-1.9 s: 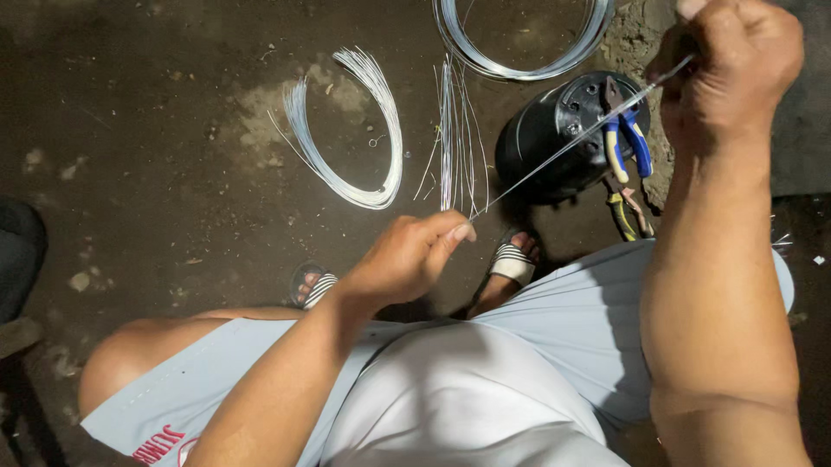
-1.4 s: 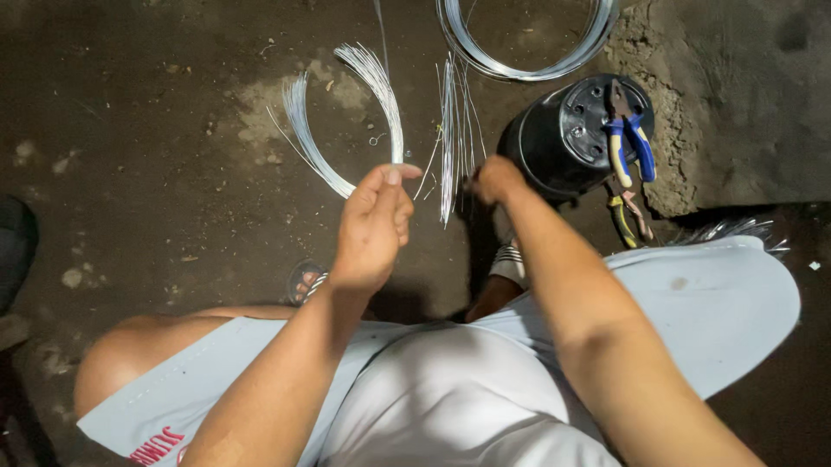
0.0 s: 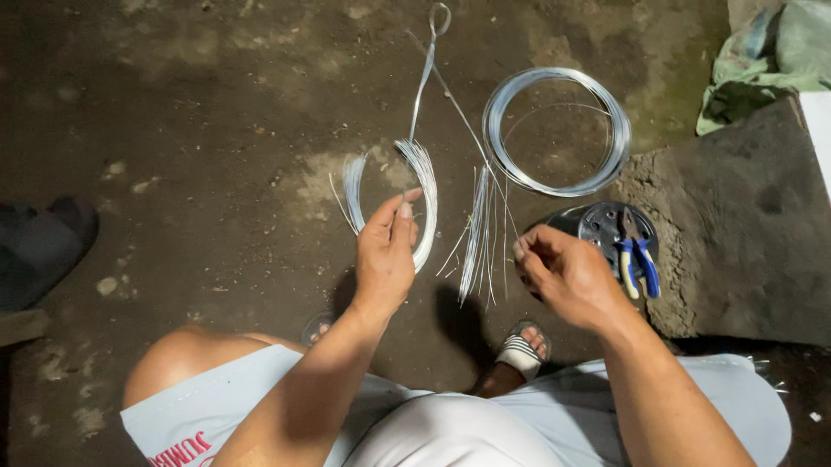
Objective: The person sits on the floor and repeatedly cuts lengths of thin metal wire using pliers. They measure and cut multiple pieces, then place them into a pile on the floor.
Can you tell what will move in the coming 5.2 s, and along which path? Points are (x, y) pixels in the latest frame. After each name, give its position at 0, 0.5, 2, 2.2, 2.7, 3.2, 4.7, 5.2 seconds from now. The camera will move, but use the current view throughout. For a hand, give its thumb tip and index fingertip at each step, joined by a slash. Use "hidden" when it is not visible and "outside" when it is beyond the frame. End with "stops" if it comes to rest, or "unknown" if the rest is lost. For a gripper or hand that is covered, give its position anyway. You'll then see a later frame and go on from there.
looped thin wire strands: (417, 110) (398, 115) (479, 204) (477, 205) (474, 208) (517, 169) (504, 239) (494, 251)
single thin wire: (475, 140) (484, 125) hidden hidden hidden hidden hidden hidden
left hand: (408, 208)/(421, 195) (399, 206)/(410, 192) (464, 242)/(481, 229) (462, 241)/(480, 230) (462, 240)/(479, 229) (461, 257)/(477, 259) (490, 256)/(488, 238) (480, 262)/(484, 249)
right hand: (519, 253)/(519, 258) (524, 258)/(523, 260) (465, 277)/(456, 281) (466, 279)/(458, 284) (462, 285)/(455, 290) (567, 201)/(552, 191) (497, 244)/(495, 252) (535, 237)/(514, 245)

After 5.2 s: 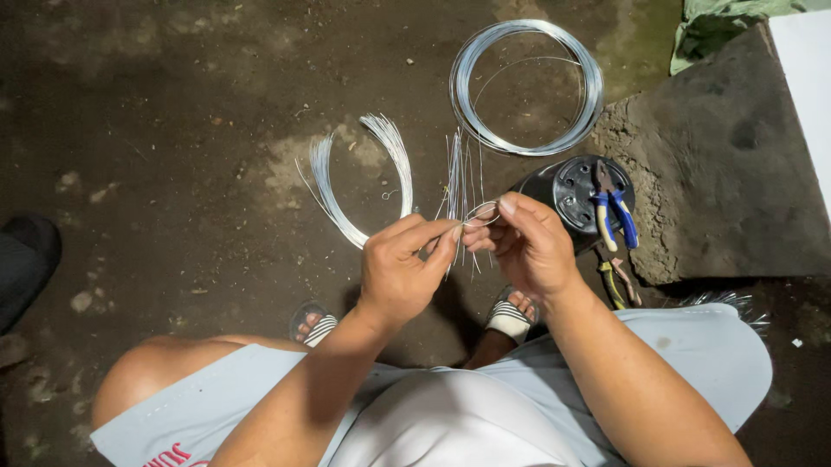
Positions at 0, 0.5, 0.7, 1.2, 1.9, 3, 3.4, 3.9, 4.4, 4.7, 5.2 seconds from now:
looped thin wire strands: (467, 222) (458, 225) (450, 220) (440, 240) (451, 242) (447, 230) (457, 237) (450, 243) (449, 231) (452, 241) (452, 252)
left hand: (452, 235)/(455, 221) (441, 236)/(449, 233) (438, 231)/(441, 224) (436, 243)/(435, 234) (439, 251)/(444, 239) (437, 236)/(443, 227) (442, 247)/(447, 236) (438, 250)/(442, 240) (440, 238)/(443, 228) (442, 252)/(445, 245) (438, 259)/(444, 256)
right hand: (509, 203)/(488, 213) (476, 229)/(466, 233) (473, 232)/(473, 212) (454, 264)/(450, 251) (462, 254)/(452, 259) (456, 243)/(449, 241) (471, 245)/(476, 243) (458, 245)/(451, 251) (457, 248)/(455, 251) (462, 247)/(473, 240) (467, 239)/(459, 233)

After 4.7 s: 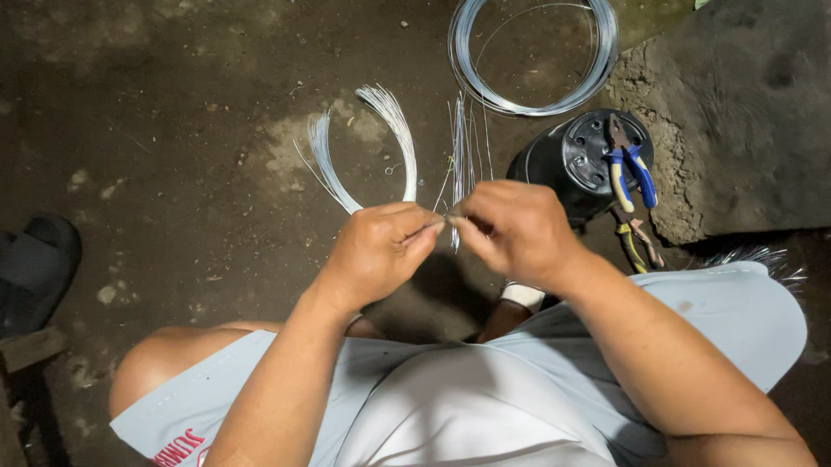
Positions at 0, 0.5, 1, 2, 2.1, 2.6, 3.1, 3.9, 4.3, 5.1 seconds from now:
looped thin wire strands: (445, 219) (447, 230) (443, 232) (445, 234) (447, 236) (462, 255) (455, 245) (447, 221) (448, 186) (445, 95)
left hand: (435, 231)/(438, 223) (432, 238)/(439, 235) (432, 240)/(428, 237) (437, 237)/(436, 242) (438, 242)/(437, 242) (450, 262)/(446, 257) (443, 256)/(444, 248) (436, 223)/(430, 212) (468, 240)/(450, 184) (429, 207)/(428, 198)
right hand: (457, 224)/(468, 217) (463, 216)/(455, 210) (451, 241)/(456, 228) (455, 245)/(456, 229) (460, 243)/(458, 230) (466, 247)/(467, 261) (465, 244)/(470, 259) (475, 229)/(487, 230) (461, 213)/(455, 216) (599, 162)/(657, 134)

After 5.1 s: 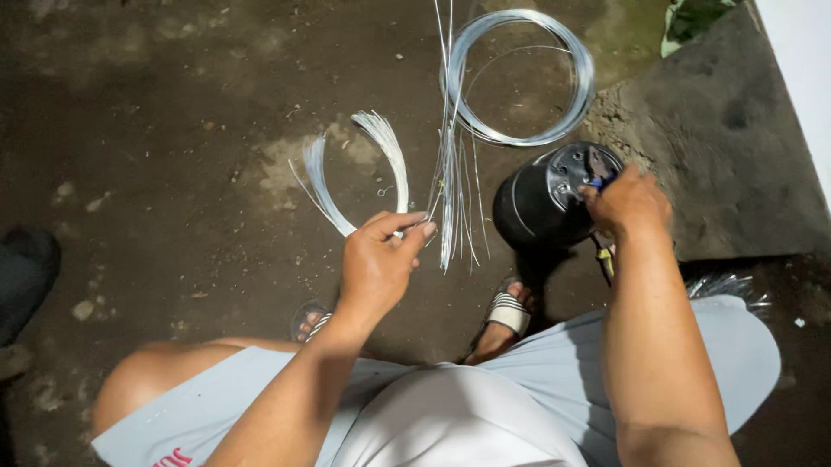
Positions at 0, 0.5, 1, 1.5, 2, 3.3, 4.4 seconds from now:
looped thin wire strands: (448, 123) (430, 127) (453, 132) (454, 139) (449, 136) (446, 128) (450, 126)
blue and cream handled pliers: (601, 185) (593, 173) (453, 235) (438, 245) (440, 242) stops
left hand: (429, 228)/(427, 219) (414, 231)/(412, 221) (390, 221)/(393, 212) (393, 224)/(394, 221) (393, 218)/(394, 217) (404, 224)/(396, 203) (402, 217)/(400, 205)
right hand: (583, 192)/(634, 169) (588, 181)/(617, 181) (455, 253)/(454, 240) (443, 262)/(440, 238) (444, 260)/(443, 248) (451, 247)/(448, 227) (441, 258)/(440, 245)

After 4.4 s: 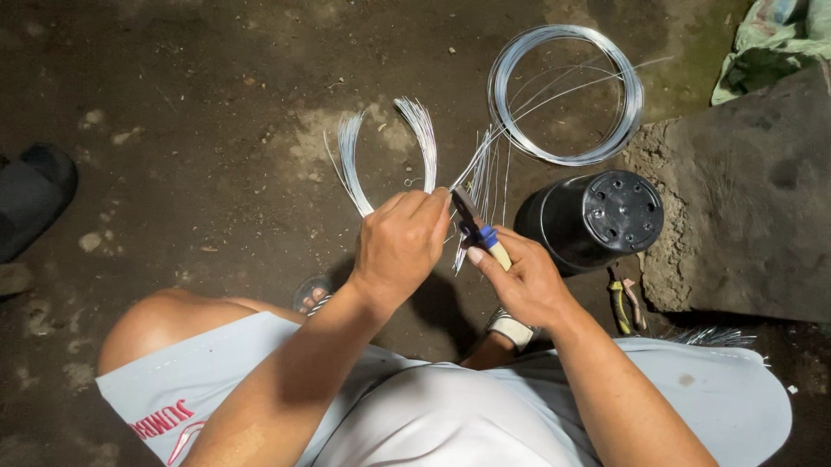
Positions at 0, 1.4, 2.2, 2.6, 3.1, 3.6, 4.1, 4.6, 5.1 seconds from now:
looped thin wire strands: (509, 126) (523, 130) (528, 129) (535, 116) (541, 129) (558, 169) (545, 166) (557, 159) (579, 218)
blue and cream handled pliers: (484, 236) (483, 237) (485, 238) (486, 238) (493, 255) (493, 263) stops
left hand: (446, 208)/(446, 196) (443, 200)/(449, 206) (442, 201)/(451, 209) (441, 199)/(450, 203) (442, 205)/(452, 191) (450, 214)/(461, 204) (451, 220)/(460, 210) (444, 215)/(455, 204) (452, 226)/(463, 210)
right hand: (471, 256)/(470, 243) (471, 254)/(471, 232) (471, 255)/(473, 238) (473, 257)/(468, 242) (493, 274)/(473, 275) (503, 282)/(484, 293) (500, 281)/(493, 303) (494, 282)/(479, 300) (500, 280)/(482, 296)

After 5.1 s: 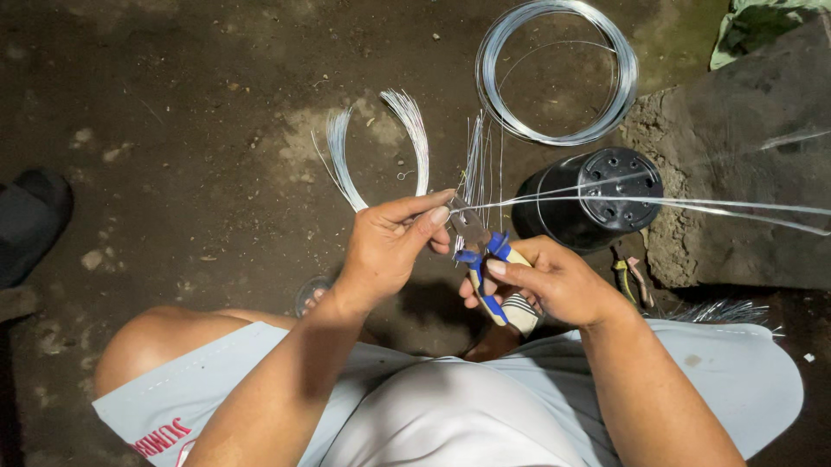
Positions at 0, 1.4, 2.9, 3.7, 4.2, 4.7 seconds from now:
looped thin wire strands: (571, 197) (551, 163) (542, 171) (555, 152) (557, 145) (556, 141)
blue and cream handled pliers: (483, 253) (478, 256) (623, 180) stops
left hand: (440, 215)/(451, 197) (432, 209)/(444, 204) (442, 211)/(453, 217) (470, 244)/(477, 253) (473, 249)/(485, 263) (471, 252)/(483, 270)
right hand: (493, 268)/(477, 285) (491, 270)/(483, 293) (539, 192)/(534, 168) (496, 221)/(486, 227) (497, 220)/(487, 218) (506, 211)/(494, 213)

